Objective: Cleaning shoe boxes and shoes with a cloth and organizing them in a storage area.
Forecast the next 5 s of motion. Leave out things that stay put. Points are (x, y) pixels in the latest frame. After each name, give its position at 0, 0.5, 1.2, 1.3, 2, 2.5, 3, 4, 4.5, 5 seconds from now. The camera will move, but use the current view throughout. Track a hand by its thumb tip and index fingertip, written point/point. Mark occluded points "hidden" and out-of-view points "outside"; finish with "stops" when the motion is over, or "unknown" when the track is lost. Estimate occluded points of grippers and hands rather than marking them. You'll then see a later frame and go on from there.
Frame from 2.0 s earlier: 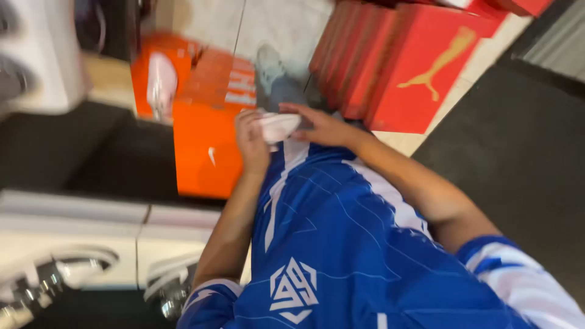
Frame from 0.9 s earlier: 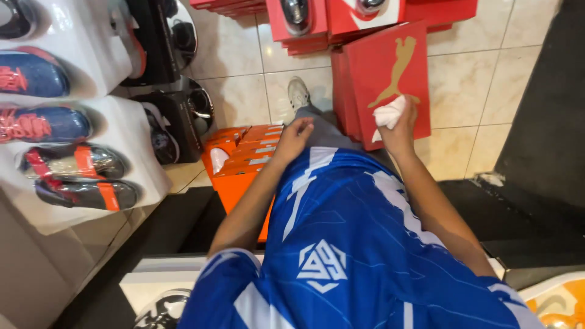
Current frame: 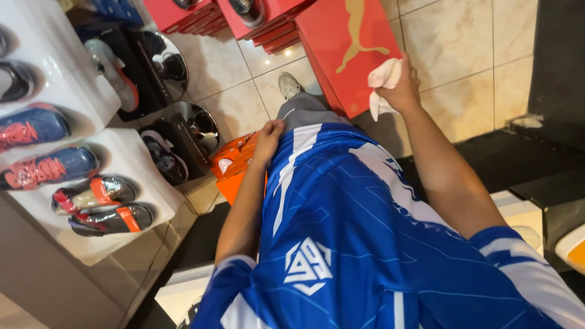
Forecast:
pale pink cloth: (383, 80) (386, 86) (385, 96) (386, 100) (403, 107) (416, 93) (416, 89) (451, 84) (425, 79) (302, 74)
red shoe box with gold Puma logo: (352, 50) (354, 49) (356, 56) (358, 58) (373, 62) (386, 48) (383, 51) (424, 45) (435, 30) (426, 28)
left hand: (283, 123)/(284, 122) (277, 122)/(280, 120) (310, 18)/(305, 34) (314, 18)/(310, 35) (327, 29)/(317, 21) (343, 15)/(339, 14) (338, 16)/(328, 16) (376, 11)/(360, 2) (279, 87)/(279, 83) (236, 42)/(238, 43)
right hand: (376, 89)/(404, 51) (380, 96)/(401, 62) (381, 105)/(404, 76) (381, 109)/(403, 80) (390, 108)/(425, 95) (402, 96)/(436, 84) (406, 94)/(436, 79) (443, 88)/(486, 68) (422, 94)/(451, 53) (295, 88)/(313, 51)

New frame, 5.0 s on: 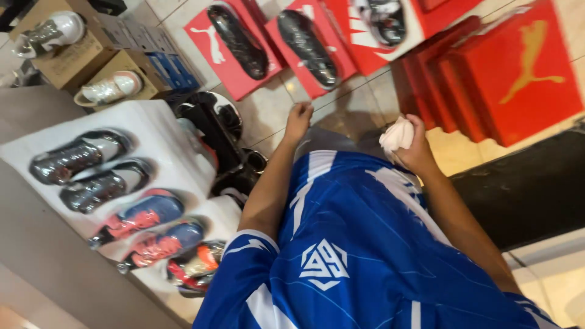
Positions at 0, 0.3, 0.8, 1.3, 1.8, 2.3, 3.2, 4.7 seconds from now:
pale pink cloth: (397, 136) (345, 121) (341, 83) (313, 51) (320, 62) (321, 65) (319, 62) (305, 11)
plastic-wrapped black shoe with orange stripe: (308, 48) (308, 48) (290, 58) (212, 71) (220, 75) stops
red shoe box with white Puma logo: (314, 48) (314, 48) (314, 48) (314, 48) (314, 48) (307, 49) (311, 51) (313, 70)
left hand: (313, 107)/(312, 106) (302, 66)/(284, 62) (303, 65)/(275, 59) (225, 81)/(196, 79) (227, 84)/(201, 84) (284, 59)/(270, 57) (287, 59)/(279, 56) (289, 74)/(281, 70)
right hand: (391, 150)/(407, 115) (340, 129)/(355, 108) (335, 91)/(353, 67) (299, 64)/(308, 41) (303, 70)/(313, 47) (306, 73)/(310, 55) (309, 74)/(307, 52) (306, 17)/(310, 5)

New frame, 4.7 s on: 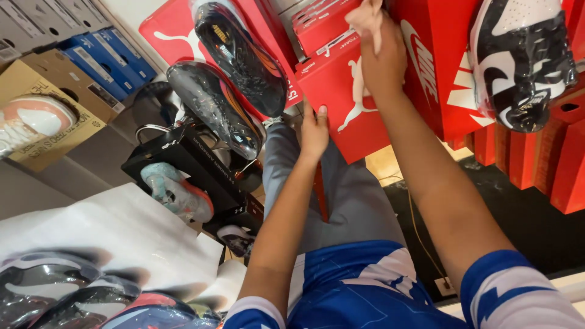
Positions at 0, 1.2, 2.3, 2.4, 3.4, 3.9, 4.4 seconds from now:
pale pink cloth: (367, 20) (380, 128) (310, 73) (316, 103) (406, 116) (400, 120) (253, 135)
red shoe box with white Puma logo: (355, 99) (343, 95) (366, 85) (365, 85) (376, 90) (374, 95) (345, 100)
left hand: (323, 106)/(305, 91) (312, 102)/(298, 90) (314, 91)/(317, 79) (325, 112)/(329, 102) (427, 160)/(426, 129) (409, 150)/(418, 131) (237, 143)/(241, 126)
right hand: (368, 33)/(377, 11) (381, 127)/(410, 116) (347, 127)/(377, 92) (348, 125)/(378, 90) (428, 161)/(433, 120) (424, 161)/(431, 121) (317, 150)/(348, 109)

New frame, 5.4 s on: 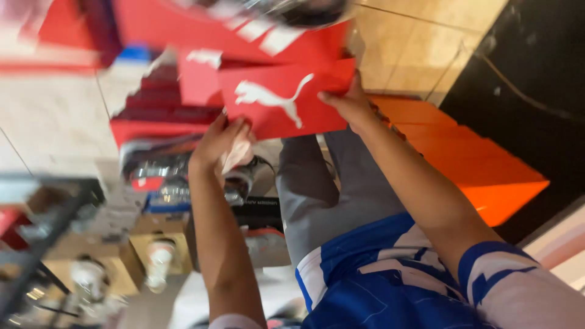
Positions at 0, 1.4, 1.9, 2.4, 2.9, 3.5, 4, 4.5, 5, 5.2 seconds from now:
pale pink cloth: (238, 151) (370, 84) (375, 80) (373, 81) (376, 72) (383, 101) (266, 62) (252, 63) (245, 53) (219, 89)
red shoe box with white Puma logo: (286, 99) (395, 64) (398, 69) (396, 72) (405, 76) stops
red shoe box with white Puma logo: (201, 75) (201, 75) (201, 75) (201, 75) (201, 75) (201, 75) (201, 75) (255, 69) (257, 72) (254, 61)
left hand: (251, 119)/(246, 113) (382, 63)/(372, 67) (384, 62)/(374, 58) (383, 64)/(373, 55) (378, 47)/(372, 50) (332, 100)/(335, 108) (294, 90)/(269, 97) (307, 87)/(297, 89) (298, 87)/(281, 87) (302, 91)/(280, 89)

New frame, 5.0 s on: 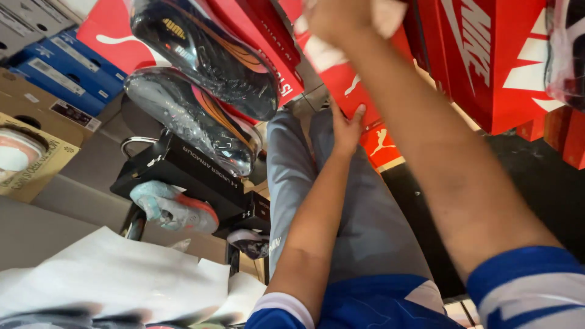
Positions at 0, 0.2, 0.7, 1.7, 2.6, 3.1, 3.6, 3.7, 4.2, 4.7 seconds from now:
pale pink cloth: (347, 32) (320, 45) (349, 40) (367, 75) (342, 87) (372, 99) (348, 116) (347, 127) (329, 42) (363, 93)
red shoe box with white Puma logo: (356, 64) (369, 54) (345, 70) (341, 53) (341, 41) (350, 59) (347, 54) (346, 55) (343, 71) (345, 65)
left hand: (362, 104)/(339, 88) (361, 110)/(340, 89) (347, 110)/(316, 98) (333, 105)/(305, 88) (315, 83)/(305, 72) (356, 111)/(379, 98) (359, 83)/(359, 45) (360, 84)/(357, 48) (334, 95)/(300, 79) (326, 94)/(299, 76)
right hand: (304, 3)/(323, 15) (292, 54)/(280, 38) (352, 18)/outside (338, 100)/(349, 70) (368, 95)/(372, 52) (359, 123)/(375, 104) (371, 99)/(358, 86) (360, 113)/(363, 104) (339, 39)/(334, 15) (367, 114)/(357, 98)

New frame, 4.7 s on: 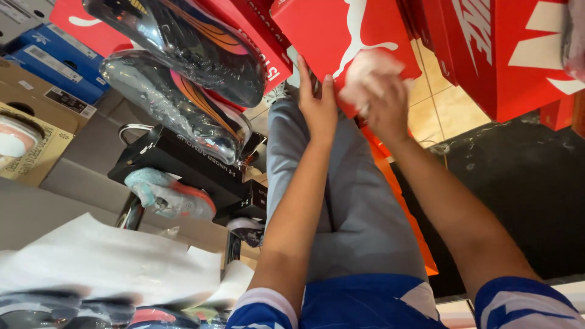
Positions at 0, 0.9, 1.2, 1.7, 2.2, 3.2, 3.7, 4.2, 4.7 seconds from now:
pale pink cloth: (368, 77) (360, 76) (409, 55) (404, 51) (415, 77) (278, 128) (284, 104) (335, 127) (376, 141)
red shoe box with white Puma logo: (349, 46) (381, 43) (380, 51) (379, 36) (390, 18) (341, 15) (362, 36) (382, 113) (415, 139)
left hand: (327, 78)/(298, 58) (357, 71)/(334, 43) (427, 57)/(424, 13) (430, 62)/(407, 23) (444, 112)/(449, 76) (321, 107)/(313, 109) (351, 87)/(348, 79) (370, 107)/(347, 74) (395, 132)/(397, 118)
right hand: (371, 99)/(361, 82) (402, 113)/(430, 64) (416, 128)/(435, 91) (430, 127)/(455, 71) (432, 124)/(454, 72) (350, 90)/(404, 73) (394, 72)/(400, 60) (402, 130)/(420, 108) (427, 161)/(441, 142)

